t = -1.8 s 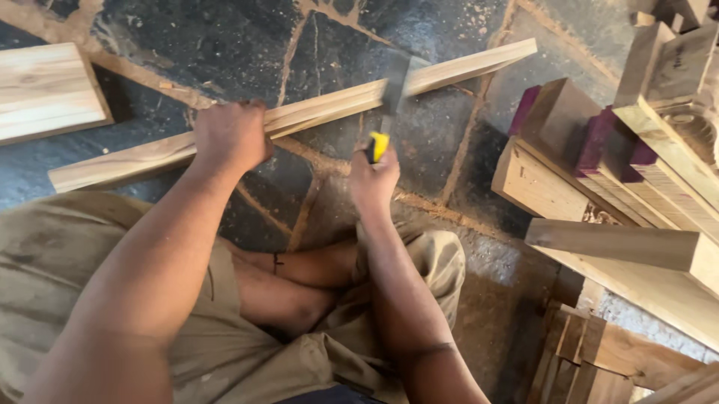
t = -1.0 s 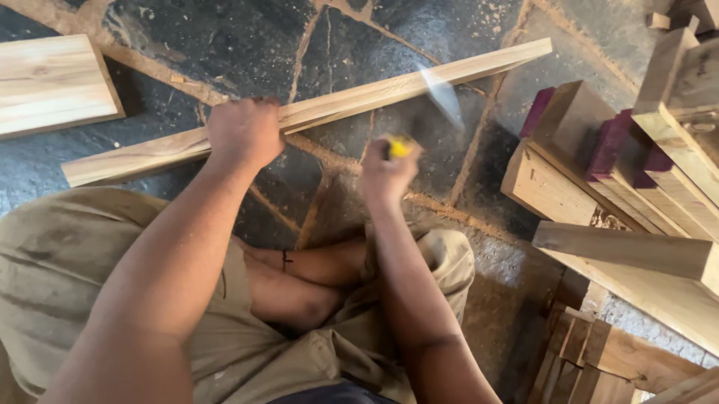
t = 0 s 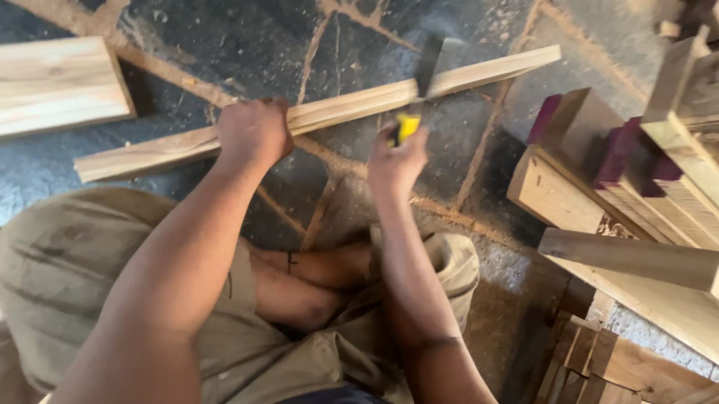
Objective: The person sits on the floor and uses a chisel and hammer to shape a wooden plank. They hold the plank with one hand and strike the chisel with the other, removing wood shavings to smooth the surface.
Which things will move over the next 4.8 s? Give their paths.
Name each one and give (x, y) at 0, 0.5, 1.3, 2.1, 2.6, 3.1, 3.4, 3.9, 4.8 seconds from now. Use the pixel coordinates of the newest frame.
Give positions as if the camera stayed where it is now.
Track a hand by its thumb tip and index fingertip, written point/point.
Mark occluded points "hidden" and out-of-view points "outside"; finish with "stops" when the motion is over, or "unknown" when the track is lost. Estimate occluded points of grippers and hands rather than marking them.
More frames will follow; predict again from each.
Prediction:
wide chisel with yellow and black handle: (418, 104) (439, 116) (436, 112) (427, 115) (396, 108) (427, 108) (397, 106) (447, 115) (415, 120)
right hand: (387, 131)/(398, 125) (390, 127)/(403, 123) (398, 125)/(407, 121) (397, 134)/(407, 130) (387, 137)/(400, 129) (395, 136)/(408, 129) (387, 139)/(399, 132) (406, 136)/(416, 135) (396, 144)/(406, 141)

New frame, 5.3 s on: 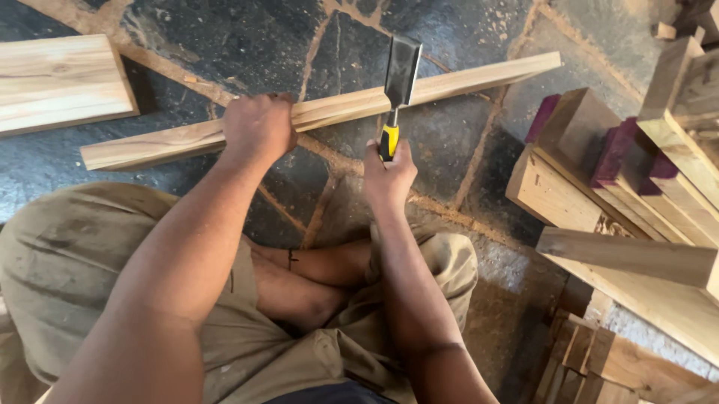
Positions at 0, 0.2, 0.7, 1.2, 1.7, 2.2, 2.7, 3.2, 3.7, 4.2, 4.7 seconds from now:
wide chisel with yellow and black handle: (394, 112) (415, 135) (377, 117) (381, 106) (421, 112) (400, 112) (386, 110) (419, 111) (429, 122) (369, 117) (372, 104)
right hand: (379, 140)/(388, 142) (371, 142)/(384, 141) (369, 147)/(390, 133) (369, 138)/(385, 130) (382, 132)/(391, 132) (382, 137)/(393, 129) (378, 140)/(390, 136) (389, 138)/(400, 134) (389, 141)/(402, 138) (366, 146)/(385, 137) (361, 138)/(376, 130)

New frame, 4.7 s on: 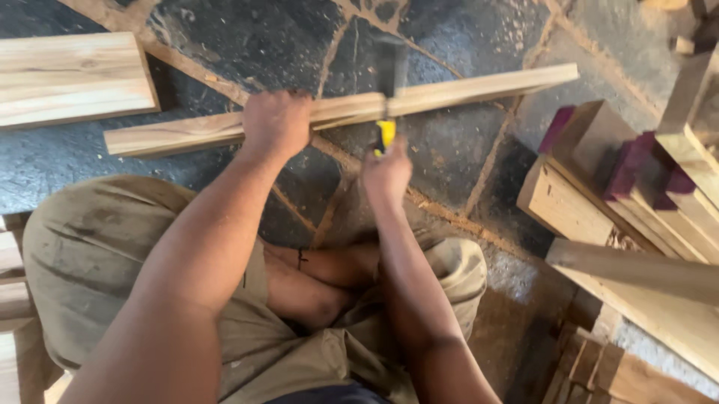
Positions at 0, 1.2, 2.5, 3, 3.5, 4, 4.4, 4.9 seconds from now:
wide chisel with yellow and black handle: (386, 109) (411, 116) (426, 126) (385, 112) (378, 108) (410, 123) (413, 121) (394, 123)

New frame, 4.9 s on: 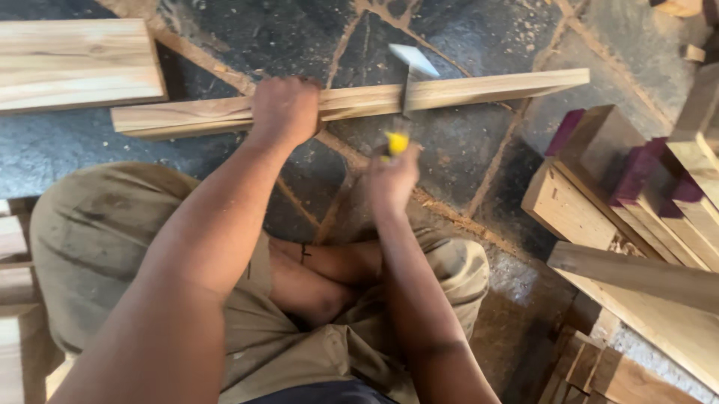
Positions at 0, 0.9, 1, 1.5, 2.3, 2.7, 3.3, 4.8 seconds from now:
long light wooden plank: (352, 102) (353, 105) (367, 105) (398, 106) (405, 105) stops
wide chisel with yellow and black handle: (402, 119) (479, 135) (472, 138) (444, 134) (465, 140) (463, 138) (420, 116) (420, 108)
left hand: (310, 111)/(310, 96) (235, 123)/(230, 110) (254, 130)/(249, 117) (296, 127)/(296, 111) stops
right hand: (383, 144)/(396, 140) (436, 148)/(444, 152) (430, 149)/(439, 150) (404, 144)/(417, 137) (420, 146)/(435, 141) (418, 144)/(431, 141) (406, 142)/(417, 136) (406, 140)/(417, 133)

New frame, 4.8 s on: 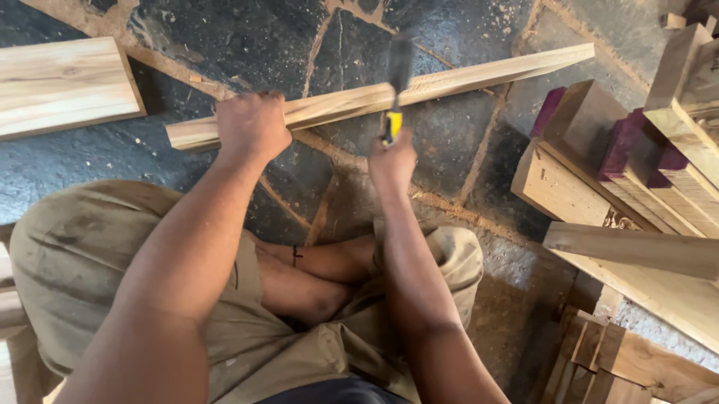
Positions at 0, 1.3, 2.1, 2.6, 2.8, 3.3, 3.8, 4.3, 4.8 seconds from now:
wide chisel with yellow and black handle: (397, 101) (435, 107) (431, 117) (376, 111) (415, 106) (406, 112) (369, 110) (393, 114) (414, 127)
right hand: (386, 134)/(396, 126) (396, 133)/(410, 125) (390, 131)/(398, 132) (373, 140)/(385, 135) (383, 131)/(394, 129) (374, 132)/(386, 130) (367, 141)/(381, 138) (373, 144)/(386, 141) (376, 146)/(391, 141)

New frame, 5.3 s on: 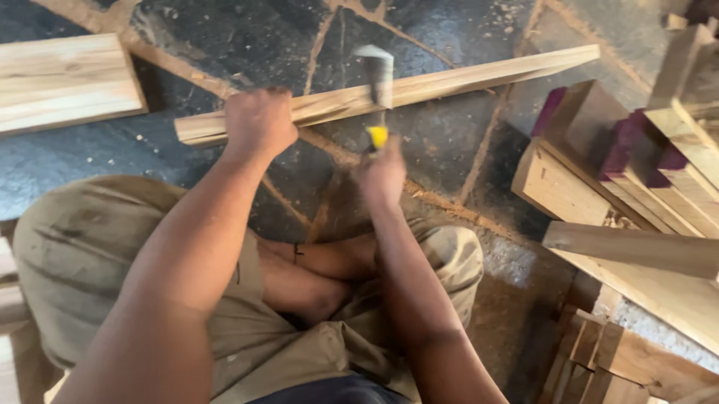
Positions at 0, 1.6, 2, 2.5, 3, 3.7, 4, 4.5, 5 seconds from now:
long light wooden plank: (390, 93) hidden hidden (456, 98) (394, 101) (387, 97) (383, 97) (390, 94) (391, 93)
wide chisel with yellow and black handle: (380, 114) (387, 157) (389, 153) (401, 145) (452, 136) (441, 118) (418, 103) (444, 106) (447, 120)
right hand: (374, 144)/(390, 136) (374, 160)/(390, 143) (382, 161)/(391, 147) (390, 170)/(409, 153) (411, 140)/(421, 143) (400, 134)/(410, 128) (390, 137)/(399, 129) (401, 127)/(411, 122) (398, 127)/(406, 128)

